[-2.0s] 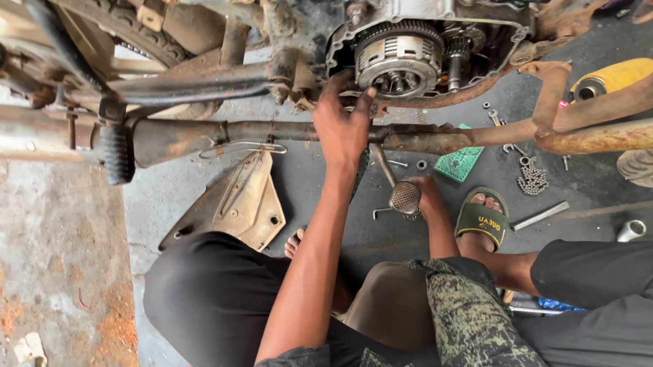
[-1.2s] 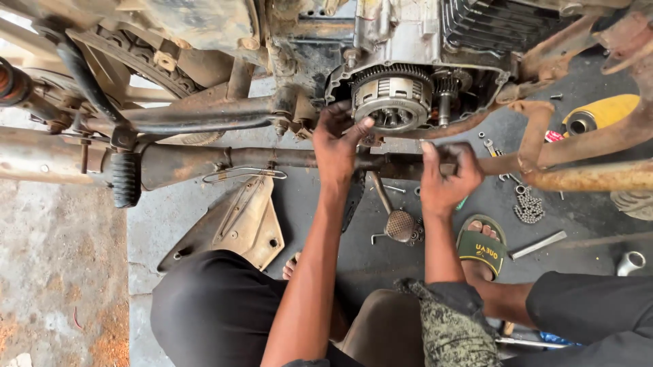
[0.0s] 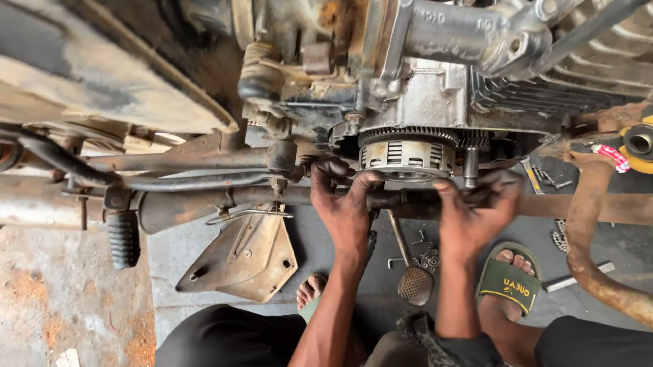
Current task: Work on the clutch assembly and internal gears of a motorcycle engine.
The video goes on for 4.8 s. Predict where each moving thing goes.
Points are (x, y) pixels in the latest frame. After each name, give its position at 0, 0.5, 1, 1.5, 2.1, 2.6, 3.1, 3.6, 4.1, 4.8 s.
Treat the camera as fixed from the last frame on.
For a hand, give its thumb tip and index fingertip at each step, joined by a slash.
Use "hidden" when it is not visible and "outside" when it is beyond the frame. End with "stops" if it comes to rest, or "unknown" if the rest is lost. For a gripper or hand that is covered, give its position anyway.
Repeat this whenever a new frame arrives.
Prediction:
small steel clutch nut: (436, 224) (436, 224) (436, 224) (436, 224) (436, 224) (436, 224) (443, 221) (498, 222) (501, 260) (418, 198)
left hand: (375, 170)/(346, 173) (384, 178)/(338, 188) (340, 192)/(314, 182) (390, 182)/(354, 178) (379, 189)/(350, 182) (377, 185)/(338, 177) (385, 178)/(356, 171) (377, 172)/(351, 166) (377, 168)/(349, 160) (395, 198)/(355, 174)
right hand: (435, 180)/(484, 184) (446, 186)/(499, 196) (438, 210)/(476, 218) (474, 174)/(512, 194) (445, 206)/(463, 217) (460, 226)/(468, 235) (445, 215)/(449, 205) (506, 227)/(503, 215) (507, 256)/(512, 233) (423, 187)/(438, 187)

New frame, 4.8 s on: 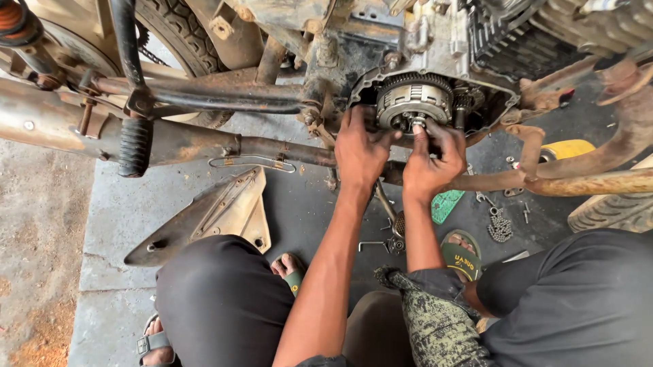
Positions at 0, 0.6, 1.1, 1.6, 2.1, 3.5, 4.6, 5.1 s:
small steel clutch nut: (418, 124) (406, 126) stops
left hand: (400, 131)/(372, 116) (400, 124)/(365, 114) (402, 126)/(366, 116) (394, 132)/(367, 117) (392, 132)/(368, 119) (396, 127)/(364, 114) (402, 132)/(360, 112) (396, 126)/(357, 111)
right hand: (417, 127)/(429, 122) (410, 128)/(420, 129) (410, 133)/(418, 124) (401, 131)/(415, 125) (402, 132)/(415, 129) (416, 129)/(420, 146) (412, 130)/(416, 148) (420, 131)/(433, 143)

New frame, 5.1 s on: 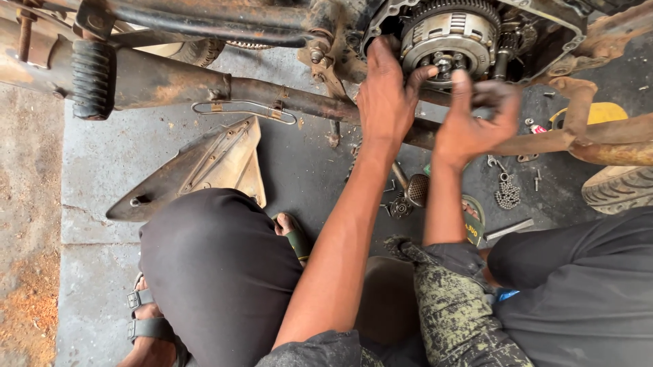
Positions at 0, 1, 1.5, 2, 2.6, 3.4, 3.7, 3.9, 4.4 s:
small steel clutch nut: (444, 67) (440, 62) (446, 65) (447, 66) (444, 63) (449, 70) (454, 69) (456, 66) (458, 71)
left hand: (436, 63)/(388, 40) (433, 64)/(390, 37) (441, 62)/(392, 42) (434, 58)/(399, 54) (424, 56)/(394, 53) (426, 60)/(402, 65) (433, 59)/(408, 59) (435, 60)/(411, 62) (430, 64)/(407, 66)
right hand: (463, 73)/(477, 90) (449, 73)/(502, 32) (451, 77)/(504, 37) (451, 77)/(515, 29) (438, 81)/(449, 64) (439, 75)/(458, 82) (441, 72)/(456, 84) (450, 67)/(459, 97) (451, 65)/(438, 91)

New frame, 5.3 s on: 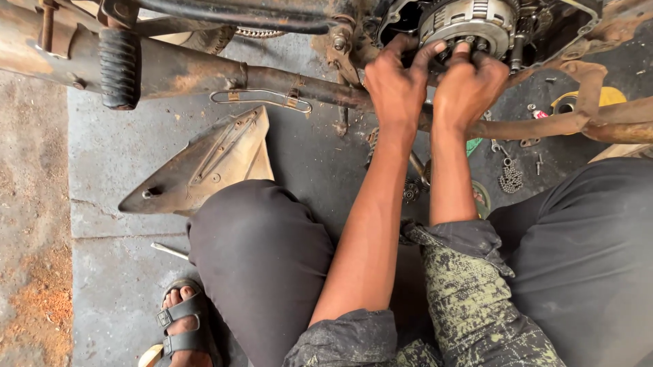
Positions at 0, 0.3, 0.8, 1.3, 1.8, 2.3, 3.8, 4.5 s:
small steel clutch nut: (465, 46) (460, 48) (461, 53) (461, 51) (463, 50) (463, 50) (453, 54) (453, 59)
left hand: (437, 40)/(418, 41) (432, 41)/(416, 43) (434, 46)/(416, 47) (435, 44)/(415, 44) (435, 46)/(418, 43) (441, 43)/(426, 45) (446, 40)/(434, 12) (457, 45)/(430, 15)
right hand: (467, 42)/(460, 64) (472, 49)/(458, 52) (455, 55)/(466, 77) (453, 54)/(461, 70) (454, 50)/(464, 67) (456, 49)/(465, 69) (459, 59)/(445, 58) (459, 64)/(450, 65)

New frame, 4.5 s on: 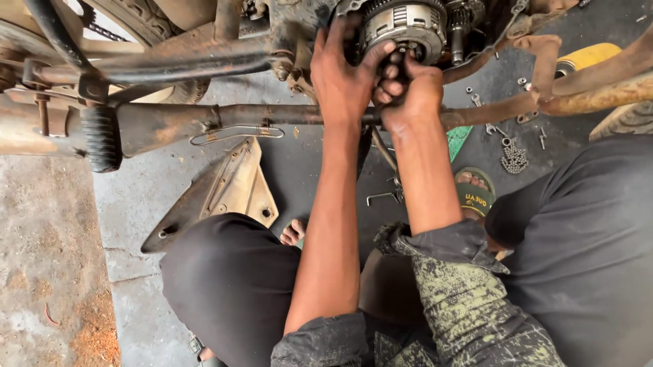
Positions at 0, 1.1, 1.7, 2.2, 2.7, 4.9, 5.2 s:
left hand: (390, 42)/(357, 21) (378, 46)/(358, 48) (377, 33)/(354, 50) (376, 48)/(347, 70) (382, 49)/(341, 50) (383, 62)/(347, 61) (380, 60)/(351, 67)
right hand: (410, 54)/(400, 58) (409, 57)/(399, 53) (403, 62)/(403, 57) (408, 54)/(398, 53) (402, 71)/(394, 66) (441, 303)/(426, 295) (410, 86)/(399, 106)

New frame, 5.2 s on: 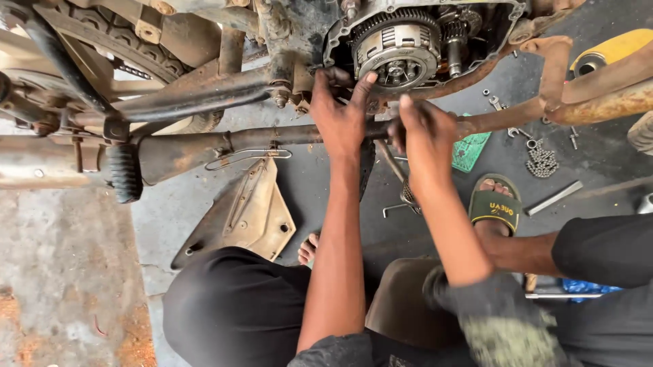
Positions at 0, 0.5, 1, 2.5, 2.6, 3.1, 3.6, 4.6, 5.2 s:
small steel clutch nut: (396, 72) (389, 67) (385, 70) (376, 79) (375, 82) (391, 70) (389, 87) (392, 76) (396, 76)
left hand: (373, 73)/(345, 82) (367, 70)/(342, 81) (373, 62)/(344, 58) (365, 73)/(331, 76) (367, 70)/(333, 74) (367, 70)/(343, 87) (375, 81)/(331, 78) (384, 69)/(349, 89) (384, 70)/(343, 58)
right hand: (403, 98)/(395, 118) (397, 59)/(379, 78) (390, 71)/(376, 77) (385, 83)/(439, 40) (379, 83)/(436, 37) (384, 71)/(474, 44) (383, 85)/(464, 70) (388, 84)/(462, 78) (389, 81)/(478, 54)

